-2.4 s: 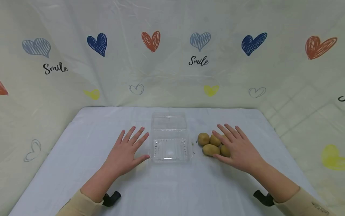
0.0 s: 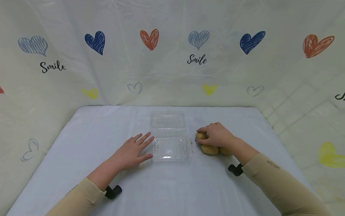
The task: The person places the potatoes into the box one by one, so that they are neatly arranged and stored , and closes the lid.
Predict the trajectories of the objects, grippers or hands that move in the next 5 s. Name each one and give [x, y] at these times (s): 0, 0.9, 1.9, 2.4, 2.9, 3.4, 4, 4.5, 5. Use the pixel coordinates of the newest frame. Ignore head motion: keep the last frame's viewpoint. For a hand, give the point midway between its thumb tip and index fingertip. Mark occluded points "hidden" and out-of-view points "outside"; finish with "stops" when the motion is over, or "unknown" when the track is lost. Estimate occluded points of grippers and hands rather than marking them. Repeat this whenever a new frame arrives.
round brown potato: [202, 137] [189, 134] [172, 144] [166, 144] [161, 141] [158, 140] stops
right hand: [202, 138] [190, 135] [176, 145] [171, 145] [166, 142] [163, 141] [164, 141] [172, 137] [193, 136]

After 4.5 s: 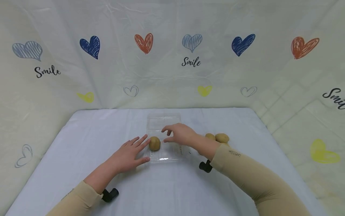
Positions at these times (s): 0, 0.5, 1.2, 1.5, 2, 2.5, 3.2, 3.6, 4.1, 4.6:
long oval potato: [206, 149] [206, 149] [206, 149] [206, 149] [206, 149] [204, 150] [203, 145] [196, 141] [175, 145] [170, 151]
right hand: [168, 138] [189, 137] [213, 148] [211, 151] [210, 152] [208, 152] [205, 146] [199, 142] [179, 146] [172, 153]

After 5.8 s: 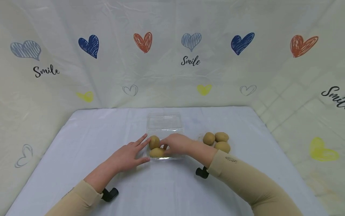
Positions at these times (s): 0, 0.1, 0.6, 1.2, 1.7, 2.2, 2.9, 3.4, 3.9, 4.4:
small round potato: [209, 139] [209, 139] [209, 139] [209, 139] [209, 139] [209, 139] [208, 138] [206, 135] [197, 131] [178, 133]
right hand: [166, 153] [165, 154] [166, 151] [179, 140] [205, 135] [212, 138] [211, 140] [209, 136] [200, 132] [181, 135]

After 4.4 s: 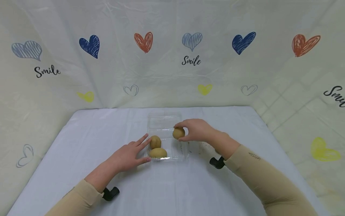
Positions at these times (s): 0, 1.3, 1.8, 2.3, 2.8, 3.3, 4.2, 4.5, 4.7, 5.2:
small round potato: [178, 133] [168, 142] stops
right hand: [182, 135] [173, 144] [171, 143] [174, 139] [191, 134] [219, 134] [225, 136] [224, 136] [224, 136] [225, 133]

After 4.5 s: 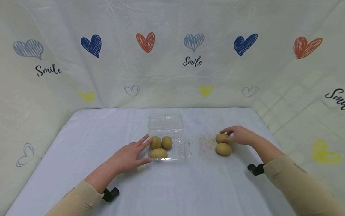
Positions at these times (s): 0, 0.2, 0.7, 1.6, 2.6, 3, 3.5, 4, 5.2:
plump tan potato: [223, 138] [223, 138] [222, 135] [199, 134] [180, 139] stops
right hand: [225, 137] [225, 137] [226, 134] [202, 134] [182, 140] [182, 142] [184, 144] [184, 141] [207, 140]

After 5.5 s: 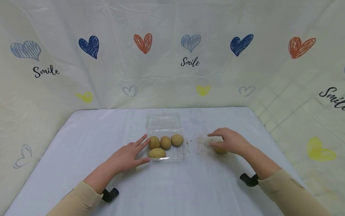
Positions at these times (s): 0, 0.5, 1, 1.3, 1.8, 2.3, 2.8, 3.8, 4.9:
oval yellowish potato: [220, 149] [220, 149] [221, 147] [221, 147] [218, 144] [208, 140] [190, 139] [174, 151] [174, 151]
right hand: [214, 142] [225, 145] [225, 148] [224, 148] [221, 145] [212, 142] [194, 141] [179, 153] [179, 146]

